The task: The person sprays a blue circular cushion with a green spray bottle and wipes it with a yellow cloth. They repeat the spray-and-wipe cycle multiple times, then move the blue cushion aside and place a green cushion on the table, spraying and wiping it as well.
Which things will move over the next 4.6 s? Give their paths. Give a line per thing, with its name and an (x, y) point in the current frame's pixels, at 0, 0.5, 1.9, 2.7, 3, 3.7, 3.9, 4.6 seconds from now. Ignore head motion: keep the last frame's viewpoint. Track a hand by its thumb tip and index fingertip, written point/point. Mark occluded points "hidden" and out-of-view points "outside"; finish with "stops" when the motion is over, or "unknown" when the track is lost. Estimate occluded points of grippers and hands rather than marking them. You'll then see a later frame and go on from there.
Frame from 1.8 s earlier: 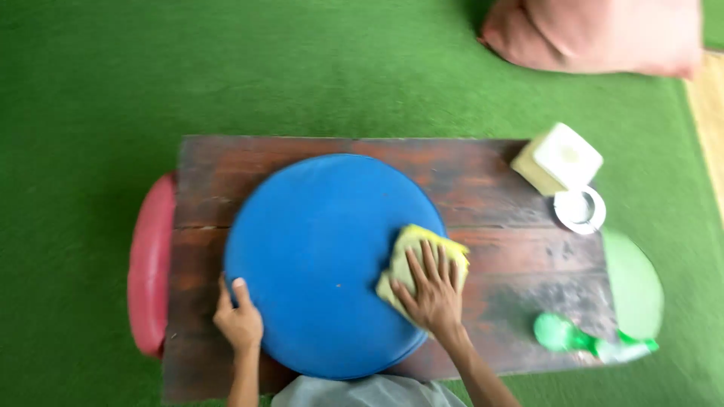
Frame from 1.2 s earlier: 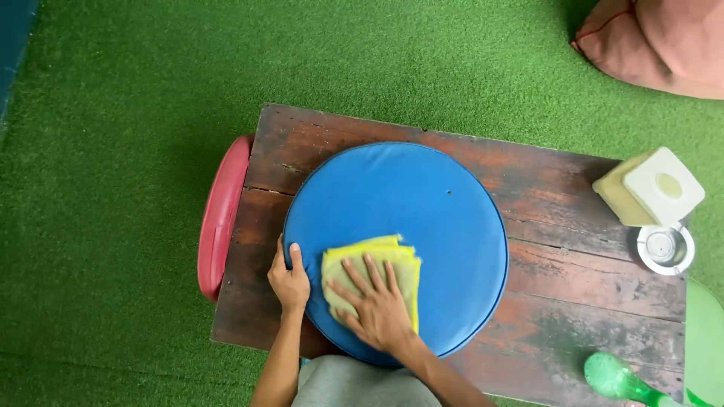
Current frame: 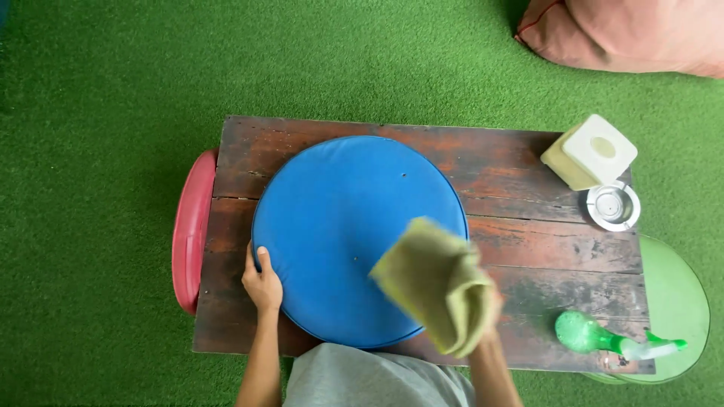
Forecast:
blue round cushion: (360, 241) (369, 246) (411, 136) (81, 232) (130, 245) (166, 253) stops
yellow cloth: (436, 285) (537, 261) stops
left hand: (259, 250)/(251, 241) (265, 247)/(255, 239) (261, 206)/(220, 176) (263, 261)/(247, 239) (262, 260)/(245, 237) (271, 255)/(262, 232) (289, 248)/(281, 221) (427, 322)/(430, 315)
right hand: (520, 277)/(495, 272) (471, 251)/(512, 240) (523, 239)/(516, 219) (141, 185)/(99, 208) (168, 209)/(148, 223) (206, 233)/(182, 211) (290, 294)/(297, 279) (550, 376)/(525, 401)

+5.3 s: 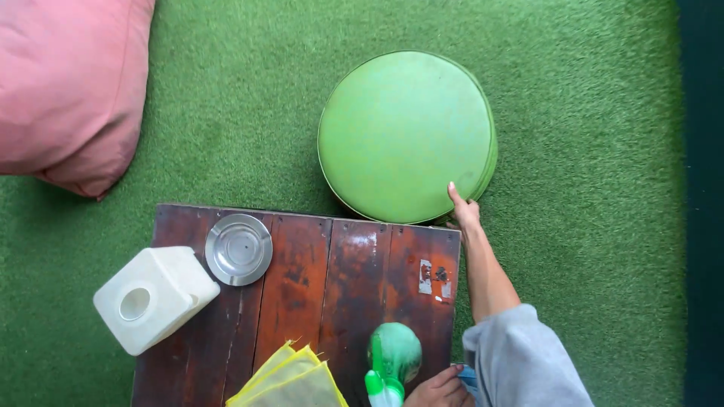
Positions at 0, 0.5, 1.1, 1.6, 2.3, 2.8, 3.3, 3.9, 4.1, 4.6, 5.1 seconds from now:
green round cushion: (404, 137) (415, 78) outside outside outside outside outside outside outside outside outside
green spray bottle: (391, 362) (391, 362) (391, 362) (391, 362) (391, 384) outside outside outside outside outside outside
left hand: (466, 392)/(468, 397) (456, 365)/(468, 348) outside outside outside outside outside outside outside outside outside
right hand: (450, 185)/(467, 202) (450, 116)/(474, 93) unknown

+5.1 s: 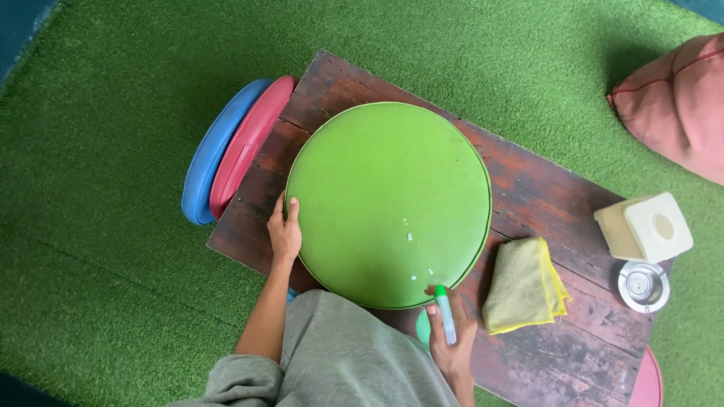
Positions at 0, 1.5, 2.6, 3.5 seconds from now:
green round cushion: (388, 205) (389, 205) (387, 205) (373, 199)
green spray bottle: (437, 320) (450, 332) (460, 338) (616, 398)
right hand: (432, 305)/(427, 292) (444, 307)/(443, 315) (456, 313)/(447, 316) (641, 394)/(660, 401)

